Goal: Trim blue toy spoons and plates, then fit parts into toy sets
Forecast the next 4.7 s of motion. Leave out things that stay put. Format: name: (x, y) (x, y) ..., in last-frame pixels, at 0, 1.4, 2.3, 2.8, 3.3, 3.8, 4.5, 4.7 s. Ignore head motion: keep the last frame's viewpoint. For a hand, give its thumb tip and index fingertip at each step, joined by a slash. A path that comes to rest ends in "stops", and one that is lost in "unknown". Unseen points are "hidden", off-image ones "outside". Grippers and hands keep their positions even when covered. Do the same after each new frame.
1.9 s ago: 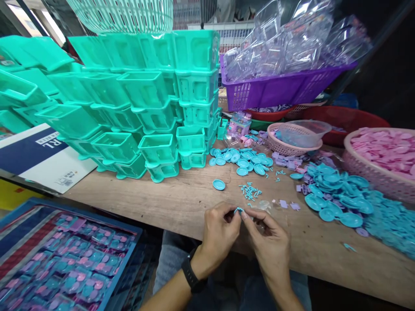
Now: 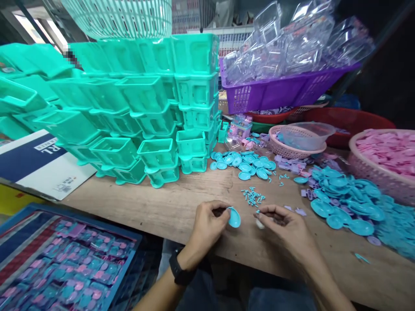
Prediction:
blue toy plate: (234, 219) (251, 233) (250, 219) (252, 221) hidden hidden hidden hidden
blue toy plate: hidden hidden hidden hidden hidden (228, 196) (251, 216) (253, 215)
small blue plastic hook: (257, 212) (247, 218) (255, 208) (256, 213) hidden hidden hidden hidden
left hand: (228, 210)/(234, 210) (242, 223)/(249, 231) (247, 212)/(253, 215) (250, 214)/(256, 219) (239, 175)/(239, 176) (228, 193)/(226, 194) (248, 211)/(251, 212) (249, 212)/(254, 209)
right hand: (254, 212)/(255, 213) (256, 224)/(244, 218) (253, 209)/(251, 210) (259, 211)/(255, 211) unknown

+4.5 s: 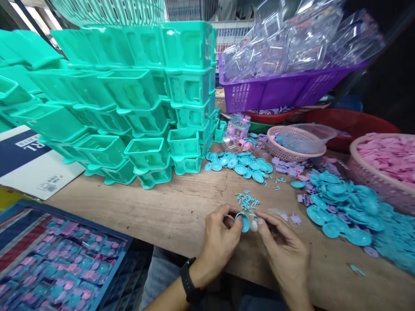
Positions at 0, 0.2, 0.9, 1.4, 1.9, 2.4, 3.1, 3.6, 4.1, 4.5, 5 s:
blue toy plate: hidden hidden hidden hidden hidden (224, 215) (240, 226) (238, 223) (238, 222) (238, 223) hidden
small blue plastic hook: hidden hidden hidden hidden hidden (254, 206) (245, 218) (239, 219) hidden hidden hidden
left hand: (241, 218)/(244, 218) (242, 218)/(247, 216) (235, 218)/(242, 224) (255, 226)/(255, 219) (214, 169)/(217, 169) (219, 211)/(223, 213) (235, 223)/(242, 223) (234, 220)/(241, 216) (233, 222)/(240, 225) (233, 222)/(238, 224) (234, 224)/(238, 233)
right hand: (259, 219)/(254, 215) (256, 222)/(250, 218) (248, 222)/(242, 218) (261, 220)/(255, 220) (345, 199)/(345, 200) (259, 208)/(254, 209) (248, 224)/(245, 224) (242, 225)/(237, 226) (241, 228)/(236, 228) (242, 228)/(237, 230) (242, 226)/(239, 238)

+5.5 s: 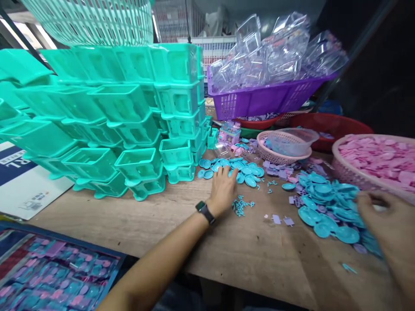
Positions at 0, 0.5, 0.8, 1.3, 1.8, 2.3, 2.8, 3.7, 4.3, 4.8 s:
blue toy plate: hidden (226, 198) (219, 223) (234, 238) (236, 238) (236, 232) hidden hidden hidden hidden
blue toy plate: hidden hidden hidden hidden hidden hidden hidden (219, 217) (229, 225) (229, 223)
small blue plastic hook: hidden hidden (254, 211) (246, 230) (237, 230) hidden hidden hidden hidden hidden
left hand: (232, 183)/(237, 173) (220, 196)/(226, 194) (213, 219)/(219, 219) (227, 232)/(233, 232) (230, 233)/(237, 235) (233, 235)/(242, 240) (225, 177)/(224, 172) (215, 214)/(219, 214) (226, 226)/(234, 228) (226, 226)/(233, 229)
right hand: (357, 191)/(360, 202) (253, 202)/(249, 200) (257, 210)/(255, 215) (253, 233)/(254, 233) (242, 234)/(241, 236) (243, 233)/(238, 234) unknown

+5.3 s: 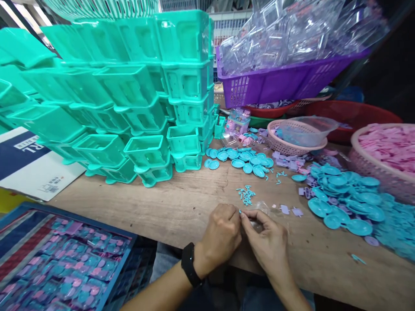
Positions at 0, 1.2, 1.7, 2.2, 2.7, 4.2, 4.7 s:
blue toy plate: hidden (220, 181) (225, 204) (241, 220) (243, 224) hidden hidden
blue toy plate: hidden hidden hidden hidden hidden (225, 194) (240, 216)
small blue plastic hook: hidden hidden (254, 207) (260, 212) (250, 212) hidden hidden
left hand: (237, 215)/(242, 224) (215, 189)/(219, 190) (219, 201)/(223, 199) (235, 212)/(240, 213) (240, 216)/(249, 214) (224, 194)/(225, 192) (241, 207)/(240, 212)
right hand: (242, 213)/(239, 218) (261, 202)/(255, 203) (257, 209)/(255, 211) (257, 214)/(254, 211) (250, 214)/(247, 213) (250, 202)/(244, 202) (252, 204)/(252, 205)

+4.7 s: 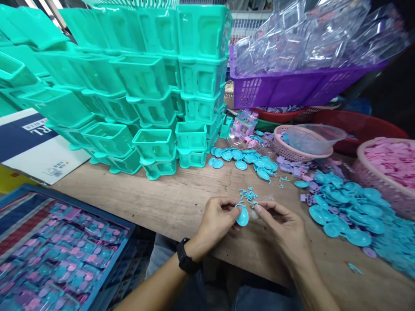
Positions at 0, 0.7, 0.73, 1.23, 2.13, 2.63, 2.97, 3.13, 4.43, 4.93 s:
blue toy plate: hidden hidden hidden hidden (238, 171) (227, 200) (232, 199) (240, 198) (245, 206) hidden
left hand: (243, 208)/(242, 212) (245, 211)/(248, 217) (245, 211)/(248, 217) (247, 212)/(249, 220) (230, 170)/(234, 169) (222, 196)/(228, 195) (227, 195)/(231, 198) (235, 196)/(240, 197) (241, 211)/(248, 215) (216, 165)/(219, 164)
right hand: (255, 206)/(254, 207) (253, 207)/(251, 208) (253, 207)/(252, 208) (254, 210)/(251, 211) (271, 193)/(266, 194) (254, 196)/(249, 196) (260, 195)/(259, 200) (264, 195)/(263, 196) (248, 208)/(243, 213) (362, 193)/(360, 195)

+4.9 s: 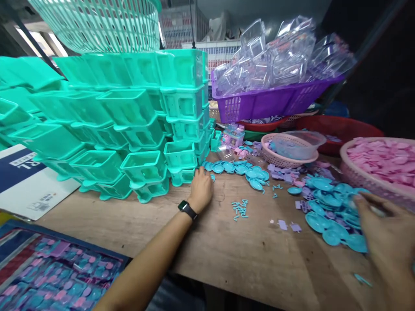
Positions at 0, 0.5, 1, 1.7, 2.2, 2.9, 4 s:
blue toy plate: (213, 177) (216, 216) (231, 235) (246, 244) (242, 238) (242, 238) hidden
small blue plastic hook: hidden hidden (257, 224) (247, 226) (245, 230) (242, 229) hidden
left hand: (209, 181)/(212, 178) (209, 214)/(215, 213) (224, 229)/(231, 226) (241, 232)/(252, 232) (237, 233)/(247, 235) (239, 231)/(246, 228) (207, 184)/(211, 178)
right hand: (352, 196)/(352, 198) (248, 215)/(246, 216) (253, 226)/(250, 221) (242, 229)/(243, 224) (245, 233)/(244, 231) (246, 231)/(245, 232) unknown

